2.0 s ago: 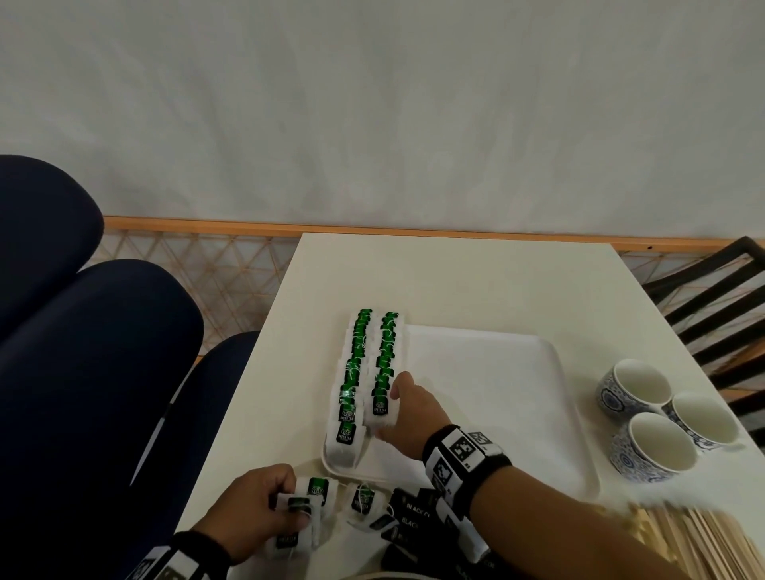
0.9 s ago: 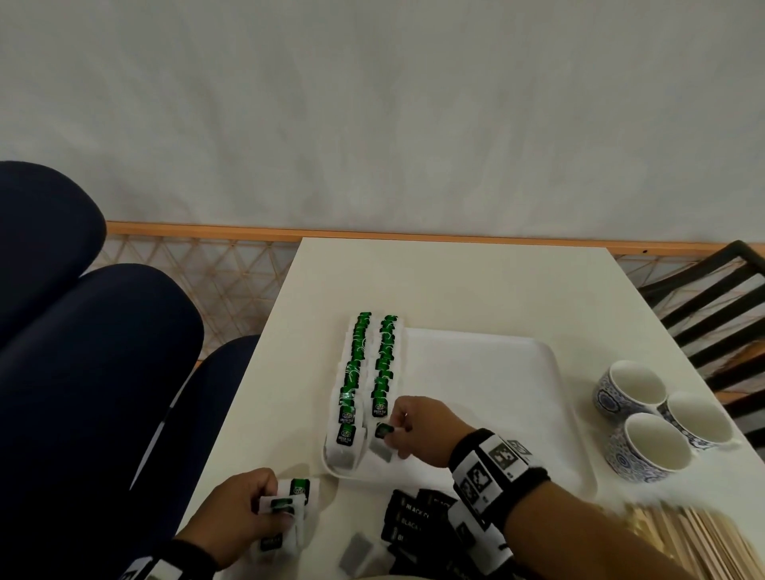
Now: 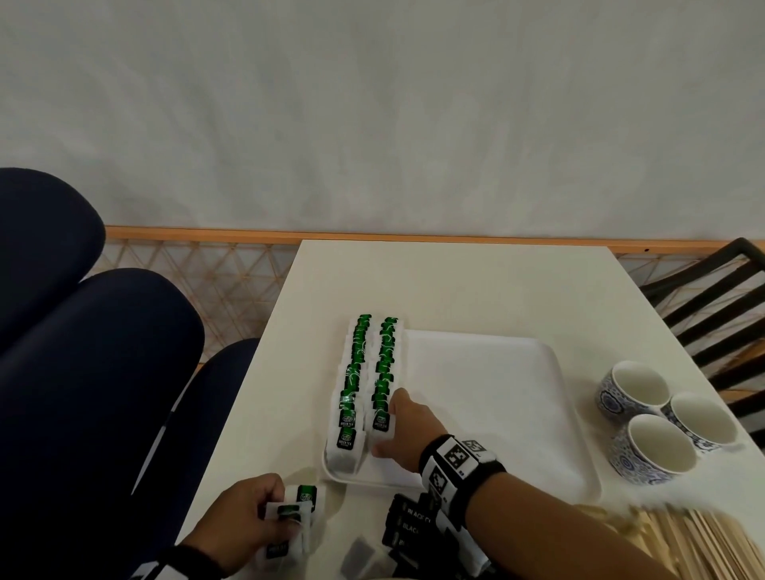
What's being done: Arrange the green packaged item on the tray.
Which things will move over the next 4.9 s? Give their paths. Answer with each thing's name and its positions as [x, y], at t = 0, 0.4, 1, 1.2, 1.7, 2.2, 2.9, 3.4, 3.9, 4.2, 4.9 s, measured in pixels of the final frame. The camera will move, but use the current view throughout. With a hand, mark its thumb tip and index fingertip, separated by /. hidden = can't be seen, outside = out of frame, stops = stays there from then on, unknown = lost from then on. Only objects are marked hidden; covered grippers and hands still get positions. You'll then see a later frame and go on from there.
bunch of green-tagged tea bags: [289, 525] [286, 527] [287, 531] [283, 530] [283, 529] [283, 530] [296, 493] [310, 484] [299, 492] [295, 495] [308, 477]
green-tagged tea bag: [357, 558] [357, 558] [349, 551] [346, 545] [380, 440] [379, 427] hidden hidden hidden hidden hidden
green-tagged tea bag: hidden hidden hidden hidden hidden hidden hidden [337, 445] [379, 439] stops
left hand: [294, 532]/[276, 519] [292, 535]/[270, 521] [291, 541]/[272, 527] [287, 537]/[271, 525] [288, 536]/[271, 522] [288, 533]/[272, 519] [306, 496]/[286, 485] [322, 490]/[320, 474] [313, 497]/[302, 489] [303, 497]/[298, 492] [319, 480]/[314, 469]
right hand: [372, 449]/[391, 413] [366, 452]/[382, 426] [351, 564]/[336, 553] [349, 547]/[355, 527] [379, 431]/[385, 433] [375, 429]/[382, 404] [348, 428]/[371, 427] [345, 443]/[358, 464] [393, 440]/[403, 449] [377, 449]/[398, 432] [333, 466]/[357, 457]

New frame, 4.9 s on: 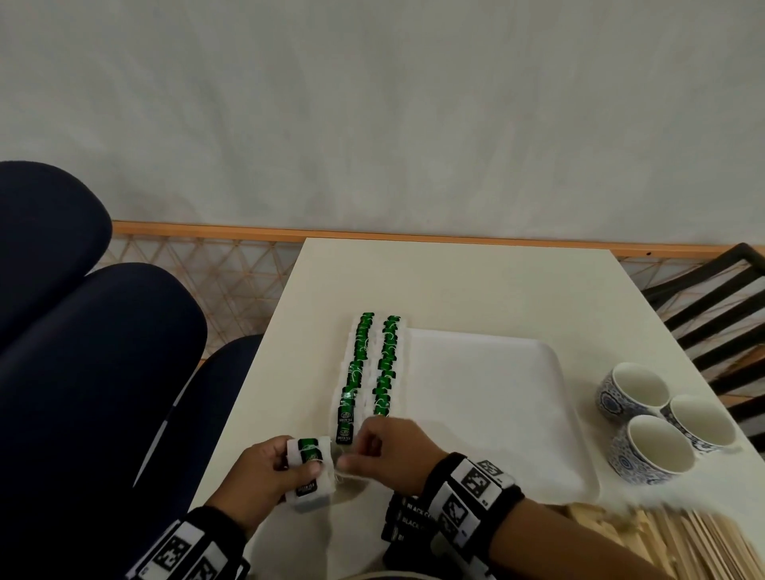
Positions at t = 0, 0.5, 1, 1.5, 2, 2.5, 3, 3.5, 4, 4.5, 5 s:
bunch of green-tagged tea bags: [311, 471] [319, 441] [306, 450] [305, 454] [304, 441] [300, 452] [300, 453] [321, 443] [347, 451] stops
green-tagged tea bag: hidden [335, 489] [378, 444] [378, 443] [378, 434] [378, 426] [378, 426] hidden hidden hidden hidden
green-tagged tea bag: hidden hidden hidden hidden [325, 458] [386, 449] [379, 451] stops
left hand: [322, 473]/[316, 463] [313, 433]/[315, 440] [301, 443]/[302, 448] [300, 447]/[302, 450] [319, 449]/[309, 454] [312, 451]/[299, 459] [307, 450]/[305, 455] [315, 438]/[317, 457] [319, 449]/[320, 438] [347, 458]/[330, 439] [337, 455]/[323, 433]
right hand: [336, 460]/[359, 452] [343, 499]/[338, 478] [386, 446]/[396, 454] [370, 460]/[392, 424] [329, 469]/[347, 459] [373, 462]/[399, 468] [367, 462]/[392, 459] [351, 427]/[367, 429] [350, 457]/[365, 454] [346, 453]/[368, 448] [351, 434]/[359, 436]

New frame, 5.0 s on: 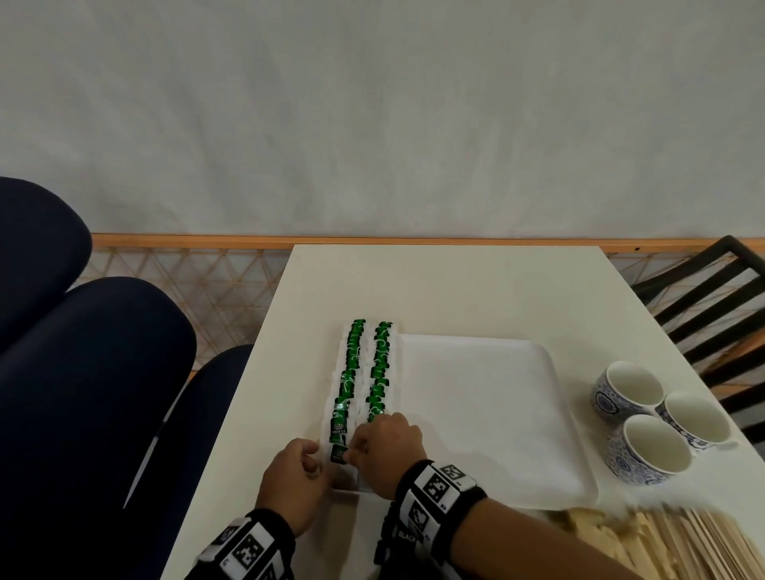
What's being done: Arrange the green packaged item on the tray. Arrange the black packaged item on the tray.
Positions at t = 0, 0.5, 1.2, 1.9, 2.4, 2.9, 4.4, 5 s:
bunch of black coffee sachets: [392, 535] [392, 535] [392, 535] [392, 535] [392, 535] [392, 535] [392, 535] [451, 550]
left hand: [332, 469]/[316, 447] [344, 473]/[320, 450] [336, 447]/[330, 456] [332, 463]/[322, 447] unknown
right hand: [345, 447]/[354, 448] [383, 462]/[399, 449] [376, 457]/[394, 457] [383, 444]/[406, 452] [445, 529]/[464, 519] outside outside outside

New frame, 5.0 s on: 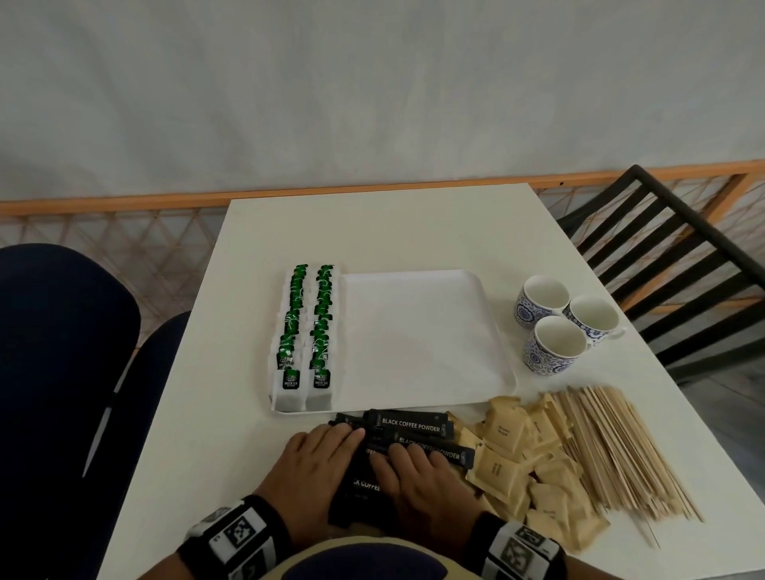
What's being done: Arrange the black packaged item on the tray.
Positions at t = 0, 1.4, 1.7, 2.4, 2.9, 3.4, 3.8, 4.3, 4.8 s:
bunch of black coffee sachets: [388, 440] [358, 414] [333, 370] [292, 308] [298, 308] [278, 308] [278, 312] [276, 307] [272, 305]
black coffee sachet: hidden hidden hidden hidden [357, 275] [368, 290] [367, 266] [371, 275] [368, 281]
black coffee sachet: hidden hidden hidden hidden [269, 294] [251, 296] [249, 297] stops
left hand: [363, 540]/[361, 447] [306, 500]/[309, 471] [331, 456]/[322, 398] [313, 309]/[325, 307] [319, 313]/[331, 321] [304, 315]/[313, 321] [301, 315]/[312, 322] stops
right hand: [369, 484]/[383, 474] [383, 441]/[387, 418] [365, 394]/[371, 382] [317, 317]/[323, 315] [378, 278]/[381, 284] [395, 293]/[391, 290] [408, 273]/[399, 275] [396, 266]/[390, 268] [383, 285]/[385, 280]

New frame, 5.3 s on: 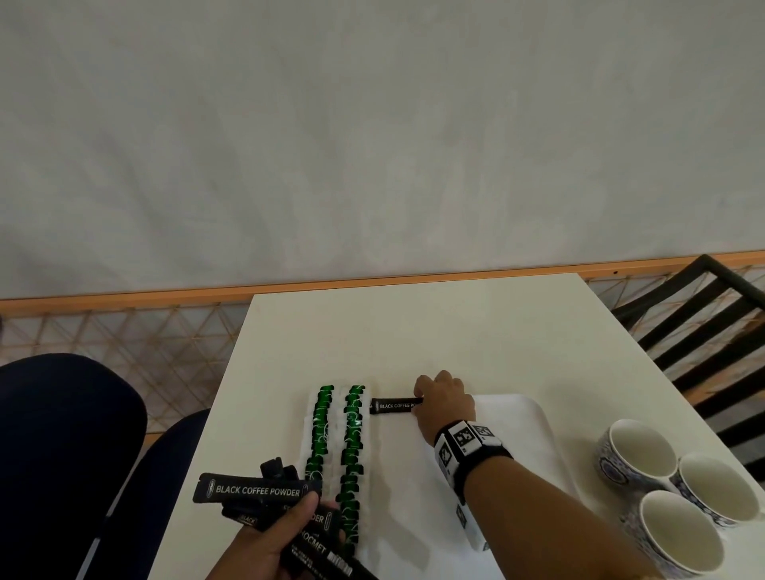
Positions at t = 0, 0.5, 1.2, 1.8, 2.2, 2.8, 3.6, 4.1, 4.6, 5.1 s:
bunch of black coffee sachets: [287, 514] [328, 515] [331, 529] [328, 532] [325, 529] [344, 523] [324, 536] [324, 536] [332, 517] [319, 523]
black coffee sachet: [256, 490] [296, 482] [399, 430] [395, 420] [395, 418] [395, 438] stops
black coffee sachet: hidden hidden hidden hidden hidden [310, 510] [395, 429] [396, 426] [395, 449] [395, 449]
black coffee sachet: hidden hidden hidden hidden hidden hidden hidden hidden [384, 540] [396, 479]
left hand: [325, 511]/[339, 515] [362, 494]/[363, 472] [358, 504]/[360, 502] [353, 501]/[356, 504] [349, 496]/[357, 498] [357, 481]/[372, 487] [345, 498]/[342, 509] [346, 499]/[344, 510] [338, 474]/[352, 484] [338, 491]/[340, 497]
right hand: [415, 399]/[417, 388] [336, 478]/[344, 484] [432, 420]/[434, 424] [422, 413]/[430, 406] [421, 409]/[427, 398] [357, 494]/[359, 488] [427, 414]/[422, 414] [424, 409]/[421, 401] [353, 515]/[362, 499] [408, 472]/[402, 468]

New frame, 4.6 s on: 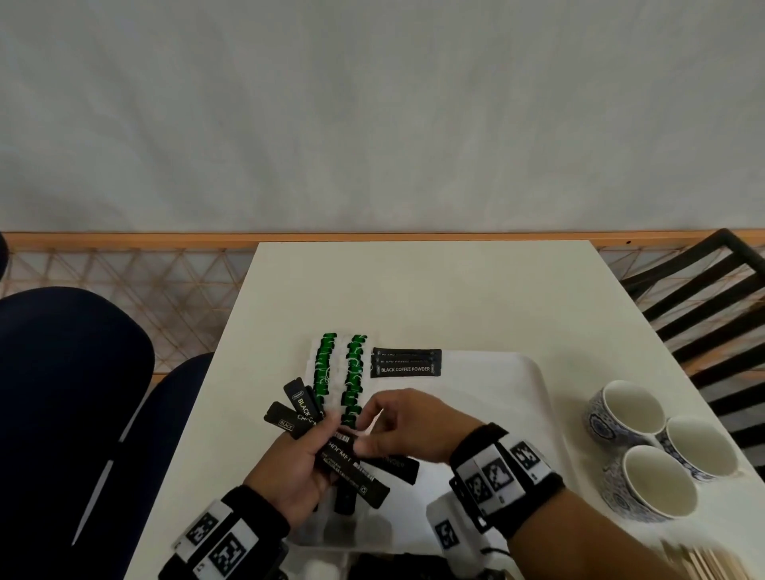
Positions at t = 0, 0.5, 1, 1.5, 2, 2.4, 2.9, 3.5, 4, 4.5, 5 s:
bunch of black coffee sachets: [331, 447] [318, 451] [315, 455] [314, 456] [332, 453] [330, 455] [320, 453] [318, 455] [316, 455] [317, 454] [335, 463]
black coffee sachet: [382, 460] [396, 416] [390, 377] [387, 376] [403, 377] stops
black coffee sachet: hidden hidden hidden hidden [353, 420] [370, 420] [402, 418] [396, 389] [390, 386] [390, 384] [415, 387]
left hand: [338, 410]/[351, 420] [338, 425]/[340, 431] [336, 427]/[337, 429] [335, 428]/[336, 428] [349, 432]/[366, 408] [351, 430]/[367, 415] [337, 426]/[344, 424] [334, 427]/[342, 426] [331, 428]/[340, 427] [335, 426]/[342, 426] [356, 445]/[373, 418]
right hand: [352, 446]/[361, 434] [405, 415]/[399, 411] [407, 370]/[405, 369] [403, 366]/[406, 361] [350, 406]/[360, 419] [363, 399]/[374, 412] [402, 425]/[406, 405] [417, 384]/[416, 383] [405, 375]/[408, 365] [405, 379]/[407, 368] [342, 430]/[351, 433]

